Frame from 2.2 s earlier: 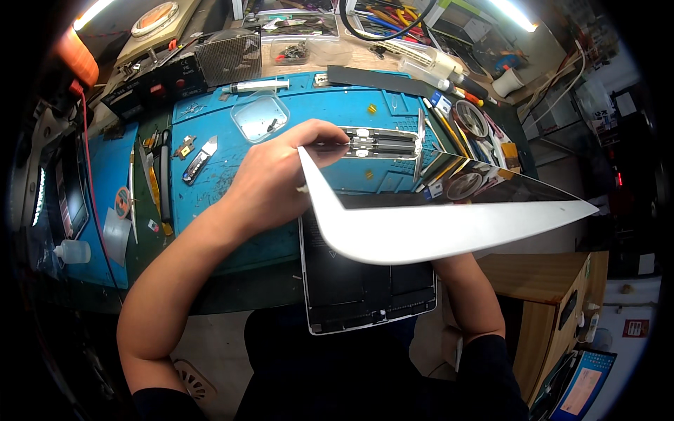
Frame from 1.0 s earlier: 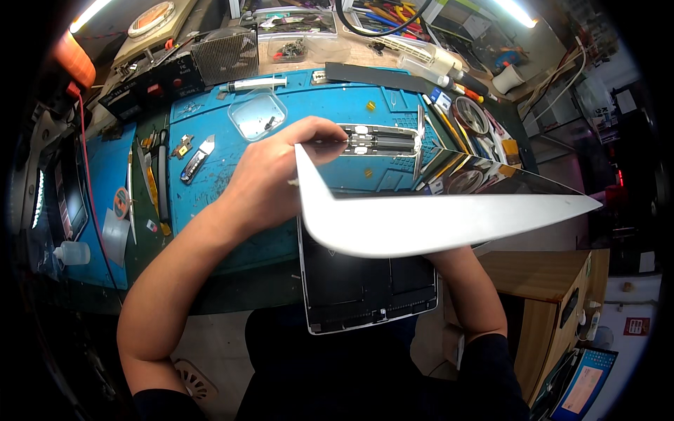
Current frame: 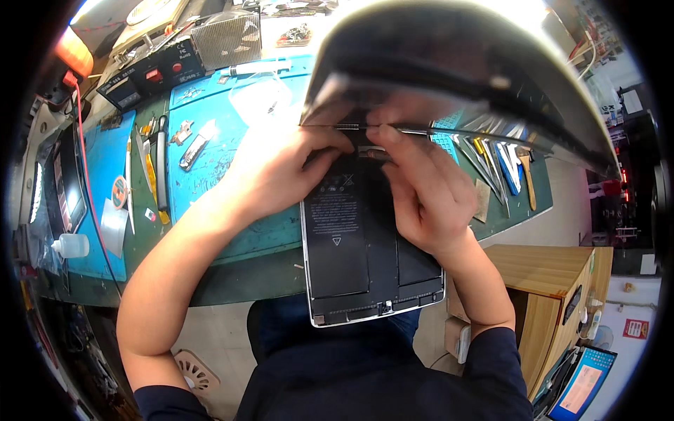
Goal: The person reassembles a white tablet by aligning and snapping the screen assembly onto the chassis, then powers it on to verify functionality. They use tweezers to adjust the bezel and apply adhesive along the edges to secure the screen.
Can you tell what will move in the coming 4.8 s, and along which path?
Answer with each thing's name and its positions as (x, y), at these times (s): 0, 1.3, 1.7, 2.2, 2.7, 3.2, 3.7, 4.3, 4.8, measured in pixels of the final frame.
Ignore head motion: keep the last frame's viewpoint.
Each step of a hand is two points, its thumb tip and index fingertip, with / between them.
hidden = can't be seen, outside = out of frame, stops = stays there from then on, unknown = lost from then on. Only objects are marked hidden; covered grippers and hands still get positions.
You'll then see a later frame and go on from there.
white tablet screen: (448, 84) (454, 81) (454, 75) (456, 74) (441, 98) (442, 83) stops
small precision screwdriver: (374, 153) (378, 153) (377, 151) (378, 151) (407, 156) (414, 154) (412, 153) stops
right hand: (378, 160)/(378, 129) (381, 151)/(380, 115) (390, 149)/(384, 112) (387, 149)/(382, 114) (402, 156)/(409, 118) (414, 155)/(420, 124) (410, 156)/(415, 124) (416, 159)/(410, 126) (413, 159)/(408, 125)

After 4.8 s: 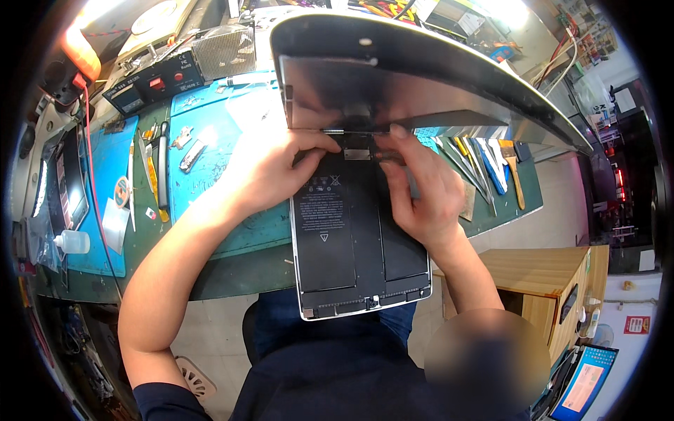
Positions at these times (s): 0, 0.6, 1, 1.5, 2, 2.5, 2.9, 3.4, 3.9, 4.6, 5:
white tablet screen: (416, 86) (412, 83) (409, 86) (403, 147) (380, 210) (371, 225) (370, 229) (387, 218) (383, 213) stops
small precision screwdriver: (388, 156) (388, 155) (386, 154) (571, 266) (517, 310) (451, 336) (451, 340) hidden hidden hidden hidden
left hand: (311, 157)/(326, 149) (310, 157)/(326, 147) (309, 157)/(326, 148) (315, 157)/(331, 143) (316, 178)/(325, 130) (296, 209)/(319, 167) (265, 215)/(275, 205) (284, 152)/(313, 111) (309, 143)/(341, 104) (315, 146)/(351, 111) (326, 137)/(370, 109)
right hand: (395, 160)/(385, 127) (390, 158)/(388, 126) (391, 154)/(390, 123) (538, 221)/(589, 199) (488, 268)/(495, 246) (434, 302)/(438, 295) (439, 310)/(440, 309) (459, 351)/(459, 327) (464, 346)/(461, 329) (464, 344)/(466, 327) (463, 342)/(466, 326)

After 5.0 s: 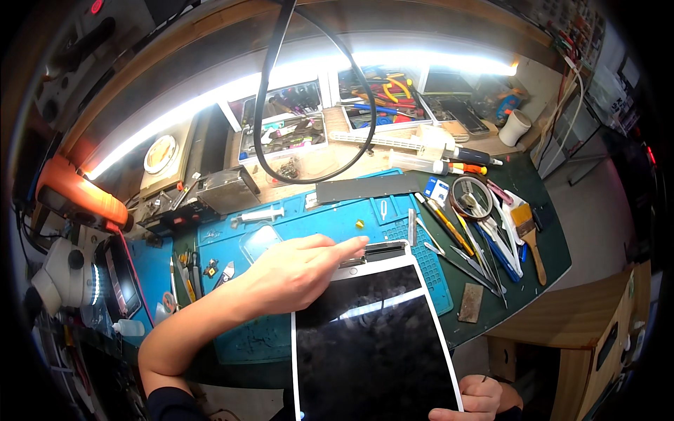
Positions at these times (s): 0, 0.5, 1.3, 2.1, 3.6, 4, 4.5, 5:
white tablet screen: (371, 343) (372, 342) (368, 337) (363, 334) (362, 322) (364, 324) (363, 323) (364, 318)
small precision screwdriver: hidden hidden hidden outside (449, 396) (446, 396) (443, 398) (449, 401)
left hand: (328, 268)/(362, 239) (327, 269)/(368, 239) (288, 268)/(295, 235) (299, 273)/(306, 239) (308, 400)/(307, 384) (318, 393)/(317, 388) stops
right hand: outside outside (431, 404)/(430, 408) (416, 404)/(417, 400) (429, 376)/(434, 345) (427, 376)/(430, 344) (423, 376)/(428, 347) (435, 381)/(444, 349)

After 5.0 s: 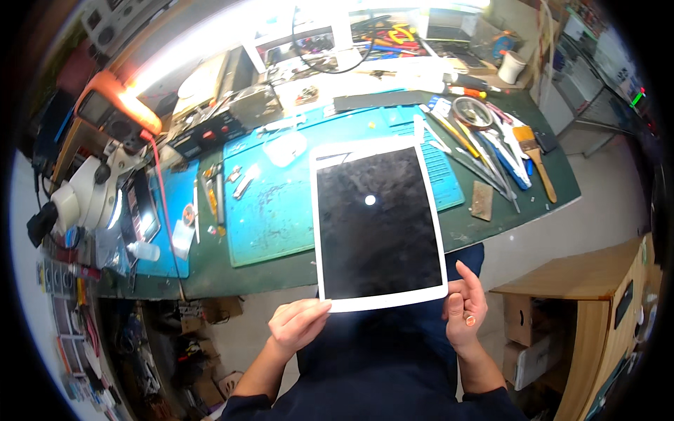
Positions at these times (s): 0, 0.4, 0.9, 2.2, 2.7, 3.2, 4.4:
small precision screwdriver: (469, 318) (500, 238) (451, 138) stops
right hand: (453, 294)/(459, 260) (493, 243)/(501, 220) (454, 158)/(460, 143) (453, 168)/(459, 148) stops

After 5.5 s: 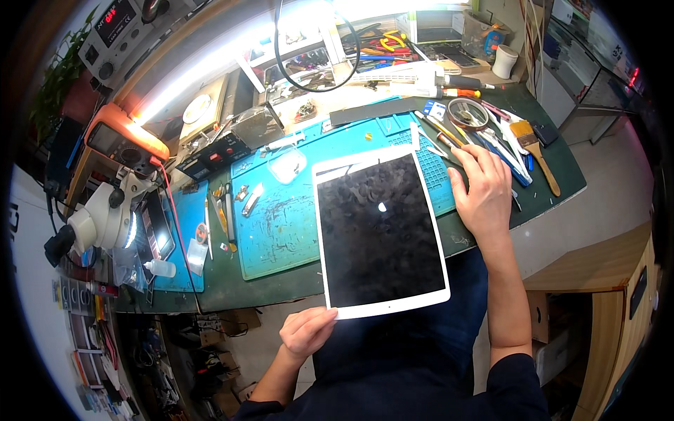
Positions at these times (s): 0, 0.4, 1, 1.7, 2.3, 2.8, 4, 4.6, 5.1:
white tablet screen: (380, 230) (381, 230) (380, 230) (379, 230) (379, 230) (379, 230) (377, 230) (365, 246) (341, 273)
left hand: (335, 314)/(333, 309) (334, 315)/(333, 309) (335, 314)/(333, 309) (323, 300)/(315, 300) (323, 292)/(314, 295) (317, 292)/(310, 297) (328, 295)/(319, 296) (345, 349)/(348, 324) (302, 326)/(303, 292)

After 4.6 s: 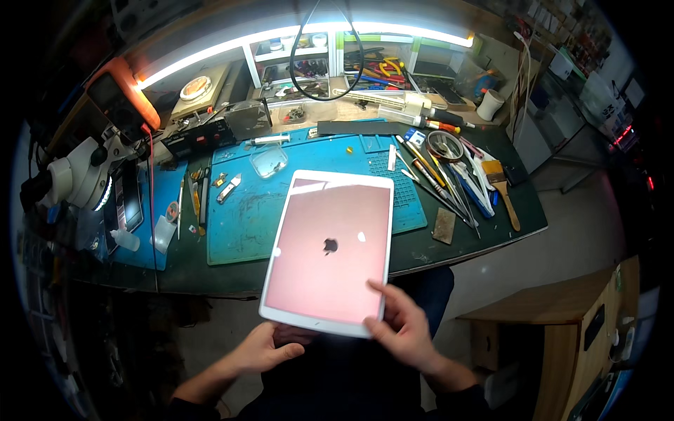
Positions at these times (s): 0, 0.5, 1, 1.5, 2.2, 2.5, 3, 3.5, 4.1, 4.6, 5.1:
white tablet screen: (331, 250) (305, 272) (317, 250) (320, 246) stops
thin metal blade: (392, 158) (392, 158) (392, 158) (392, 158) (392, 158) (392, 158) (392, 158) (392, 158) (339, 172) (290, 186) (262, 194)
left hand: (299, 346)/(304, 324) (261, 318)/(265, 286) (244, 253)/(259, 233) (239, 239)/(250, 230) (243, 203)/(246, 204) (244, 202)/(245, 205) (244, 201)/(245, 201) (258, 218)/(249, 196) (282, 309)/(302, 264) (248, 238)/(240, 199) (241, 228)/(237, 192)
right hand: (367, 321)/(369, 283) (381, 317)/(389, 293) (403, 260)/(405, 235) (413, 231)/(405, 218) (391, 185)/(388, 183) (392, 184)/(390, 183) (390, 184)/(388, 183) (440, 168)/(441, 167) (397, 159)/(396, 152) (299, 187)/(294, 184) (275, 194)/(269, 190)

